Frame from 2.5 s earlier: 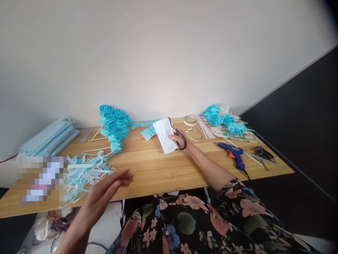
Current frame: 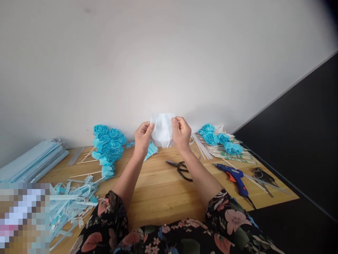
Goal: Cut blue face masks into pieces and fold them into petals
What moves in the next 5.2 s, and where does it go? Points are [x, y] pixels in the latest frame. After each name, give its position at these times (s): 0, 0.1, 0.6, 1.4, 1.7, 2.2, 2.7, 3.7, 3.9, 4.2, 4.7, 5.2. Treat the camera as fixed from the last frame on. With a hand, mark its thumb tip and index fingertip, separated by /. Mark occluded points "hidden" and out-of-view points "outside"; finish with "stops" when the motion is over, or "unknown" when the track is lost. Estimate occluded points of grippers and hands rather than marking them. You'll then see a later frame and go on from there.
blue and white face mask piece: [162, 130] [161, 131] [158, 128] [158, 132] [160, 135] [152, 128] [159, 121] [160, 121] [162, 121] [162, 123] [162, 122] [164, 125]
left hand: [153, 124]/[153, 127] [153, 124]/[151, 128] [149, 123]/[147, 124] [146, 123]/[146, 133] [146, 123]/[145, 135] [136, 120]/[139, 128] [148, 122]/[152, 124] [148, 121]/[151, 131] [154, 123]/[153, 133] [148, 122]/[148, 131] [147, 121]/[146, 128] [151, 122]/[150, 129]
right hand: [174, 119]/[173, 123] [174, 119]/[172, 124] [170, 119]/[167, 125] [169, 120]/[175, 130] [172, 119]/[179, 132] [170, 118]/[170, 133] [171, 119]/[178, 132] [176, 116]/[182, 129] [177, 115]/[181, 129] [175, 116]/[181, 130] [174, 116]/[181, 130] [175, 116]/[178, 127]

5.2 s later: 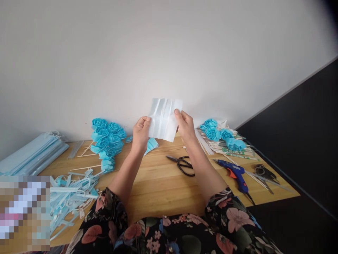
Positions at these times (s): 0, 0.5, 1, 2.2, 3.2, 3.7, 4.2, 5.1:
blue and white face mask piece: [164, 119] [158, 128] [160, 130] [156, 129] [169, 138] [164, 140] [163, 141] [158, 140]
left hand: [151, 116]/[150, 123] [149, 116]/[148, 121] [151, 118]/[148, 126] [141, 116]/[139, 128] [159, 125]/[154, 135] [154, 129]/[155, 136] [154, 139]/[152, 145] [150, 140]/[150, 144]
right hand: [176, 110]/[179, 122] [167, 115]/[176, 125] [171, 113]/[173, 122] [170, 113]/[174, 126] [184, 128]/[181, 133] [172, 135]/[179, 143] [172, 135]/[179, 144] [168, 138]/[175, 146]

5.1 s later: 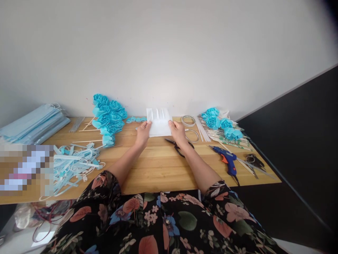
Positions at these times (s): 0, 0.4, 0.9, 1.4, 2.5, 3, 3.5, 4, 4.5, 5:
blue and white face mask piece: [159, 122] [167, 128] [162, 131] [162, 131] [159, 133] [160, 133] [161, 133] [159, 131] [156, 128] [159, 126]
left hand: [151, 121]/[151, 125] [158, 125]/[157, 130] [153, 122]/[153, 128] [153, 121]/[151, 129] [148, 121]/[150, 126] [149, 120]/[149, 125] [152, 121]/[151, 128] [150, 121]/[150, 125] [144, 119]/[145, 126] [149, 121]/[150, 128]
right hand: [169, 121]/[175, 129] [176, 117]/[181, 126] [171, 119]/[176, 128] [171, 120]/[177, 128] [168, 123]/[174, 131] [170, 120]/[176, 129] [170, 121]/[174, 130] stops

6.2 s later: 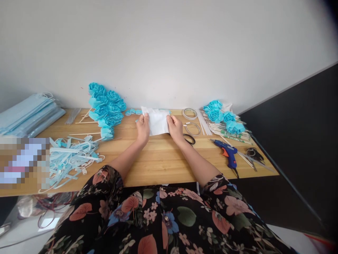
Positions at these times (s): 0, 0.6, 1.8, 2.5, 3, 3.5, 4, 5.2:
blue and white face mask piece: [157, 121] [159, 119] [165, 127] [164, 127] [163, 126] [163, 127] [163, 126] [159, 123]
right hand: [168, 115]/[172, 124] [168, 116]/[171, 124] [173, 112]/[176, 121] stops

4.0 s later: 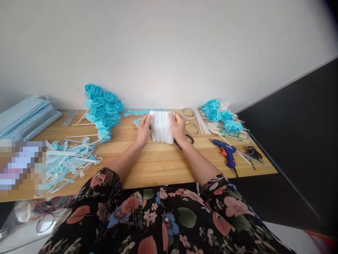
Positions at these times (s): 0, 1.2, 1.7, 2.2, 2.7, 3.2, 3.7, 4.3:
blue and white face mask piece: [161, 126] [157, 123] [161, 118] [160, 119] [160, 118] [159, 116] [157, 122] [157, 119]
left hand: [151, 115]/[150, 122] [145, 112]/[144, 121] [151, 114]/[153, 119] [151, 115]/[151, 121] [151, 115]/[151, 119] [149, 114]/[148, 118] [146, 115]/[146, 115] [152, 115]/[147, 109]
right hand: [171, 113]/[176, 123] [171, 112]/[171, 123] [170, 113]/[175, 123] [169, 113]/[175, 123] [171, 112]/[176, 122] [169, 114]/[170, 119] [171, 117]/[167, 117] [167, 117]/[167, 110]

